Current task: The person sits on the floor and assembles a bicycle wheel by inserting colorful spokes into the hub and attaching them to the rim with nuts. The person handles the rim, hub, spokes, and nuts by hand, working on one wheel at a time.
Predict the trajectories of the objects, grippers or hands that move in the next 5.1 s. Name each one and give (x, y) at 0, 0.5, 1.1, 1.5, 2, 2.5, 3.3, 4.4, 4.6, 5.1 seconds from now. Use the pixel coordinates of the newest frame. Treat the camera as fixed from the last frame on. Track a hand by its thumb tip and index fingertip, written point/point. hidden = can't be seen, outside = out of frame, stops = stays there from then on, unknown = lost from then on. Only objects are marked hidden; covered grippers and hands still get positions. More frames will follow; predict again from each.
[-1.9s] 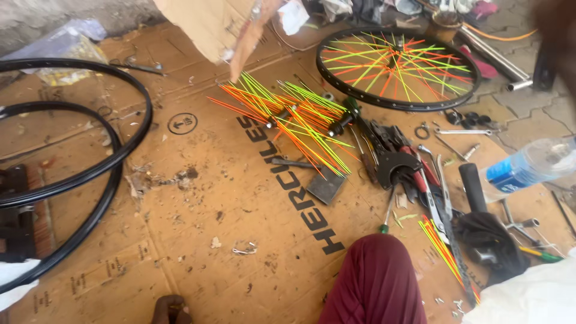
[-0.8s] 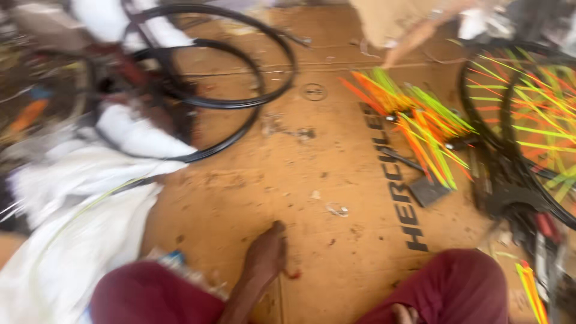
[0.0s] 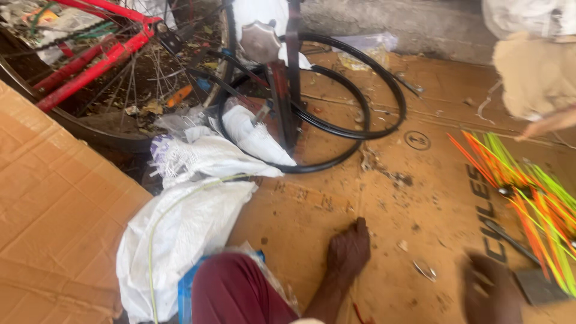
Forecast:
black bicycle rim: (335, 86) (344, 85) (363, 29) (399, 29) (422, 58) (451, 101) (405, 288) (399, 277) stops
left hand: (364, 231)/(358, 224) (370, 232)/(357, 228) (376, 226)/(361, 219) (371, 227)/(359, 220) (368, 224)/(358, 218) (354, 209)/(349, 208) (318, 263)/(313, 238) (381, 271)/(369, 256) (379, 267)/(366, 256) (377, 263)/(367, 256)
right hand: (465, 257)/(479, 246) (329, 141)/(342, 136) (373, 32)/(382, 44) (383, 95)/(385, 114) (386, 149)/(387, 172) (420, 195)/(421, 205) outside (515, 206)/(545, 200) (491, 197)/(530, 190) (494, 197)/(536, 185)

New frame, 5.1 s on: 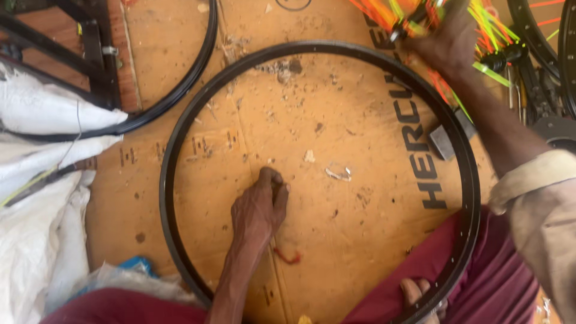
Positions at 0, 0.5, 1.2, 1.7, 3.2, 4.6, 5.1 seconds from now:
hub with orange and yellow spokes: (418, 18) outside (365, 196) (397, 228) (359, 198) (309, 132) (308, 141)
left hand: (285, 187)/(274, 182) (307, 176)/(302, 172) (261, 197)/(386, 134) (181, 102)/(232, 103) unknown
right hand: (400, 39)/(444, 2) outside (385, 276)/(501, 96) (379, 268)/(480, 209) (377, 303)/(372, 279) (346, 238)/(337, 227) (350, 248)/(335, 223)

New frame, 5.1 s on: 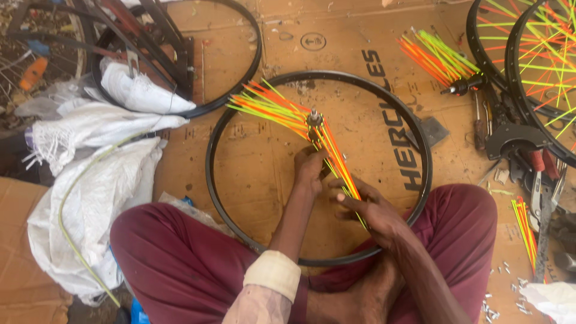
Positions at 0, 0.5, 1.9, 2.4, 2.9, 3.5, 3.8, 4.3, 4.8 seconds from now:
left hand: (327, 150)/(325, 146) (303, 148)/(300, 141) (333, 144)/(320, 138) (334, 148)/(326, 155) (342, 143)/(353, 147) (393, 165)/(370, 163) (397, 170)/(383, 172) (403, 170)/(385, 173) (406, 167)/(389, 171)
right hand: (339, 196)/(331, 183) (342, 193)/(335, 184) (351, 181)/(348, 180) (354, 182)/(347, 180) (386, 180)/(381, 162) (484, 295)/(493, 285) (473, 296)/(480, 284) (473, 303)/(478, 289) (480, 313)/(484, 298)

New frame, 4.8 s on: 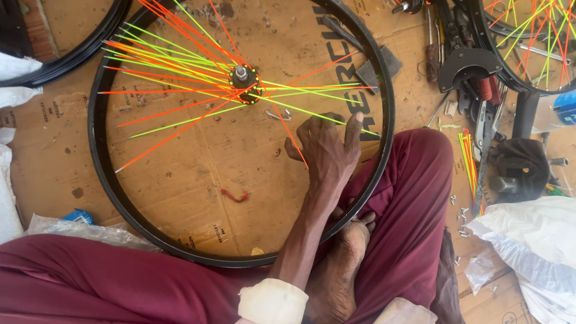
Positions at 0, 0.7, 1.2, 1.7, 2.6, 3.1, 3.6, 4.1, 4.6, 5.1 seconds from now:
handful of small silver spoke nuts: hidden hidden (467, 221) (498, 170) (432, 173) (405, 176) (403, 176) (402, 177) (390, 195) (378, 198)
left hand: (361, 118)/(340, 122) (354, 113)/(343, 119) (346, 115)/(341, 124) (348, 120)/(348, 127) (342, 135)/(340, 146) (339, 148)/(338, 151) (340, 148)/(338, 149) (340, 147)/(340, 150) (348, 155)/(337, 149) (351, 155)/(342, 148)
right hand: (427, 244)/(430, 230) (441, 236)/(444, 227) (476, 220)/(473, 214) (509, 158)/(510, 161) (430, 146)/(421, 140) (407, 154)/(397, 151) (402, 153)/(395, 150) (398, 158)/(393, 155) (376, 188)/(376, 178) (374, 175)/(371, 170)

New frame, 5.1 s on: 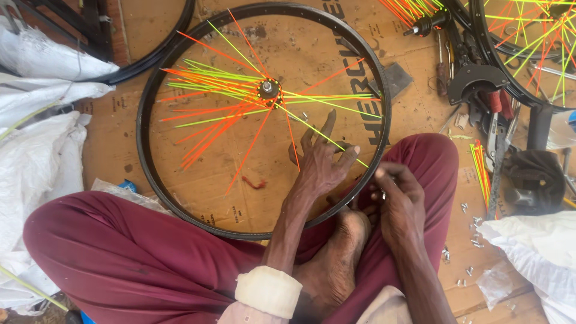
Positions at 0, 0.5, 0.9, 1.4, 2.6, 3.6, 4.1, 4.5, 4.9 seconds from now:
black bicycle rim: (264, 121) (260, 122) (260, 124) (262, 123) (272, 113) stops
handful of small silver spoke nuts: (383, 193) (382, 190) (380, 188) (379, 191) hidden (396, 187) (393, 187) (394, 184) (396, 181)
left hand: (359, 152)/(352, 149) (359, 153)/(346, 147) (364, 156)/(341, 139) (318, 164)/(310, 120) (365, 142)/(361, 148) (372, 143)/(369, 145) (379, 151)/(376, 154) stops
right hand: (379, 171)/(378, 167) (385, 164)/(384, 162) (384, 164)/(381, 164) (380, 166)/(379, 164) (373, 205)/(371, 201) (404, 168)/(402, 165) (394, 170)/(398, 165) (393, 171)/(393, 163) (400, 157)/(394, 157)

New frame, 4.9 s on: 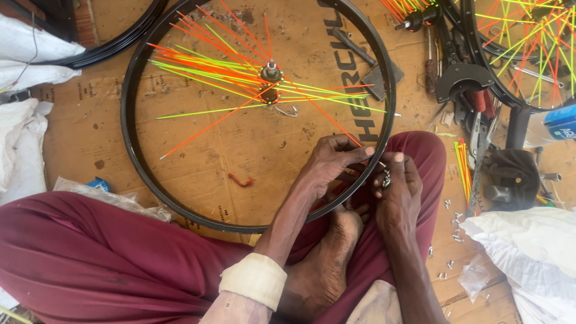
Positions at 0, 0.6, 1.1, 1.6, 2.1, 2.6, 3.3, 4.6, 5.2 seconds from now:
black bicycle rim: (258, 103) (258, 107) (261, 110) (259, 115) (266, 122) (275, 120) (276, 117) (276, 116) (268, 117)
hub with orange and yellow spokes: (270, 83) (271, 84) (270, 80) (273, 80) (269, 90) (277, 86) (277, 87) (277, 88) (283, 91)
left hand: (370, 151)/(364, 154) (370, 150)/(364, 154) (346, 118)/(347, 130) (299, 78)/(306, 79) (300, 74)/(297, 75) (336, 118)/(332, 113) (300, 126)/(286, 111) (302, 119)/(300, 127) (360, 160)/(348, 169)
right hand: (391, 155)/(385, 155) (391, 156)/(388, 153) (357, 182)/(355, 178) (339, 215)/(324, 201) (353, 211)/(336, 194) (343, 211)/(334, 191) (329, 164)/(325, 155) (322, 185)/(329, 160) (383, 172)/(379, 180)

